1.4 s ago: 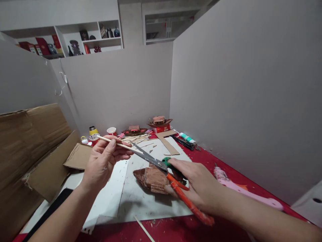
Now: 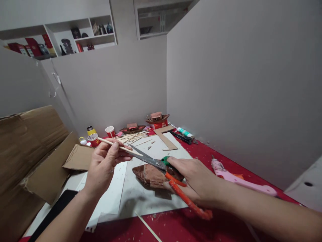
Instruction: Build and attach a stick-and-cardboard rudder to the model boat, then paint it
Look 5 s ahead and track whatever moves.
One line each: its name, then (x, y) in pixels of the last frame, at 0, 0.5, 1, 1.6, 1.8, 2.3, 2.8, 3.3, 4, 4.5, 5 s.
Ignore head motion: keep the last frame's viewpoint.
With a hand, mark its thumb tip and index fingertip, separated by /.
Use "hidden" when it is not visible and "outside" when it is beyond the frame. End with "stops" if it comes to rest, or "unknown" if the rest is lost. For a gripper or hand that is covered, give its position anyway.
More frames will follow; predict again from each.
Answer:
scissors with green and orange handles: (166, 169) (171, 156) (169, 148) (166, 150) (166, 150) (166, 150) (166, 150) (166, 150) (166, 150) (166, 150) (168, 151)
short flat wooden stick: (120, 147) (122, 147) (122, 145) (139, 156) (144, 163) (169, 152) (181, 158) (180, 167) (165, 166) (149, 161) (142, 166)
left hand: (120, 142)/(120, 144) (122, 142)/(121, 143) (118, 138)/(119, 142) (140, 153)/(139, 156) (147, 161)/(147, 166) (128, 143)/(130, 149) (144, 166)/(143, 151) (153, 165)/(153, 160) (160, 178)/(161, 187) (145, 159)/(146, 158) (138, 152)/(140, 149)
right hand: (164, 180)/(174, 176) (169, 165)/(178, 166) (172, 151)/(178, 149) (159, 151)/(156, 150) (151, 173)/(142, 162) (164, 159)/(167, 164) (177, 155)/(178, 159) (178, 161)/(178, 159) (168, 158)/(167, 159) (162, 170)/(162, 172) (175, 157)/(176, 154)

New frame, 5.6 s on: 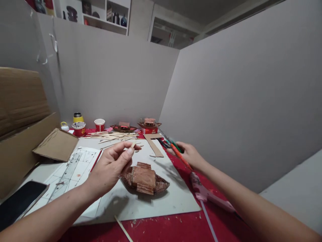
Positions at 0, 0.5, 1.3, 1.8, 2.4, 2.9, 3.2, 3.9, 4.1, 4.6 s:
scissors with green and orange handles: (172, 144) (169, 168) (178, 162) (161, 169) (172, 185) (176, 192) (198, 187) (170, 174) (167, 172) (168, 177)
short flat wooden stick: (133, 147) (141, 152) (124, 148) (106, 144) (103, 176) (121, 177) (129, 171) (130, 158) (131, 157) (133, 157)
left hand: (137, 147)/(141, 150) (140, 157)/(145, 164) (123, 140)/(119, 123) (116, 141)/(116, 143) (120, 172)/(113, 162) (136, 177)/(122, 170) (141, 169)/(130, 168) (134, 156)/(136, 158) stops
right hand: (167, 149)/(173, 153) (168, 185)/(171, 173) (170, 173)/(179, 170) (149, 182)/(161, 175) (159, 201)/(174, 191) (169, 201)/(182, 201) (185, 200)/(193, 192) (166, 186)/(170, 169) (164, 184)/(169, 168) (165, 189)/(171, 177)

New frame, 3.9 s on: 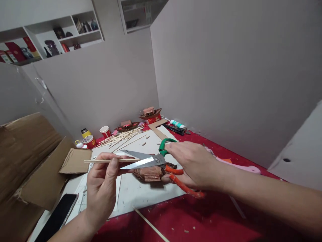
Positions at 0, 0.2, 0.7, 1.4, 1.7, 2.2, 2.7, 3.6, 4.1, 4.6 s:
scissors with green and orange handles: (164, 161) (163, 160) (166, 164) (171, 167) (172, 168) (177, 167) (177, 168) (176, 144) (172, 143) (170, 152)
short flat wooden stick: (112, 161) (115, 159) (120, 158) (124, 161) (129, 160) (131, 158) (135, 159) (146, 163) (141, 171) (133, 173)
left hand: (114, 158)/(118, 159) (118, 156)/(121, 158) (122, 155)/(125, 157) (127, 158)/(129, 160) (129, 158)/(132, 161) (118, 150)/(122, 154) (124, 152)/(127, 156) (125, 160)/(132, 161) (135, 168)/(135, 165) (133, 162)/(137, 165)
right hand: (161, 173)/(165, 156) (162, 172)/(166, 155) (164, 175)/(171, 162) (169, 179)/(177, 166) (171, 180)/(182, 170) (177, 179)/(186, 171) (177, 180)/(187, 171) (171, 165)/(175, 165) (164, 170)/(164, 174) (163, 176)/(166, 173)

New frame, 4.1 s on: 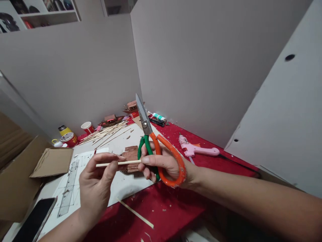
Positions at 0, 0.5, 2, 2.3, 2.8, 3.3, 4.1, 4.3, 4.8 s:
scissors with green and orange handles: (148, 133) (148, 142) (158, 161) (160, 162) (161, 164) (161, 166) (168, 163) (164, 164) (164, 165)
short flat wooden stick: (120, 163) (112, 167) (111, 155) (110, 154) (113, 155) (115, 155) (117, 156) stops
left hand: (114, 161)/(114, 158) (112, 156)/(116, 158) (103, 145)/(105, 149) (103, 145)/(106, 149) (105, 149)/(109, 152) (109, 148)/(111, 151) (108, 150)/(109, 153) (110, 151)/(111, 153) (113, 153)/(113, 155)
right hand: (141, 160)/(142, 163) (141, 166)/(145, 163) (159, 178)/(168, 170) (160, 178)/(168, 170) (162, 178)/(166, 166) (162, 177)/(171, 169) (164, 176)/(172, 166) (163, 179)/(171, 166) (164, 177)/(175, 167)

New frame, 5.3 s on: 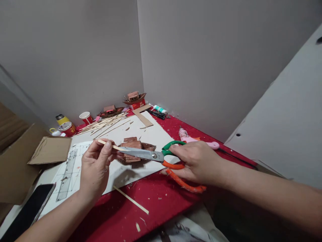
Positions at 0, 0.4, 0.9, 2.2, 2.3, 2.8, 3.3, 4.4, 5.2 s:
scissors with green and orange handles: (163, 157) (163, 158) (162, 157) (163, 160) (164, 160) (162, 162) (162, 161) (163, 162) (173, 158)
short flat wooden stick: (117, 148) (119, 148) (120, 149) (126, 151) (127, 152) (130, 156) (133, 154) (137, 158) (129, 153)
left hand: (112, 142)/(112, 145) (114, 142)/(113, 145) (118, 144)/(115, 148) (118, 145)/(116, 148) (120, 146)/(117, 149) (121, 147)/(120, 150) (127, 152)/(122, 152) (132, 155)/(124, 158) (124, 150)/(119, 153)
right hand: (164, 167)/(175, 161) (166, 167)/(174, 162) (164, 165)/(174, 159) (166, 169)/(174, 164) (166, 170)/(174, 164) (164, 170)/(174, 167) (163, 171)/(174, 167) (164, 173)/(175, 168) (168, 177)/(184, 175)

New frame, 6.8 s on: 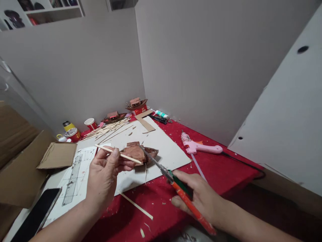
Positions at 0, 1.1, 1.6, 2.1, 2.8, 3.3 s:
scissors with green and orange handles: (171, 177) (173, 191) (176, 190) (180, 148) (154, 132) (148, 133)
short flat wooden stick: (119, 154) (118, 154) (120, 156) (104, 140) (111, 144) (109, 141)
left hand: (121, 149)/(118, 154) (119, 148)/(117, 152) (121, 149)/(118, 153) (108, 138)/(110, 141) (112, 135)/(111, 141) (118, 143)/(115, 147)
right hand: (168, 198)/(179, 193) (169, 213)/(184, 208) (173, 208)/(192, 203) (179, 156)/(186, 154) (158, 134)/(162, 132) (156, 172)/(146, 174)

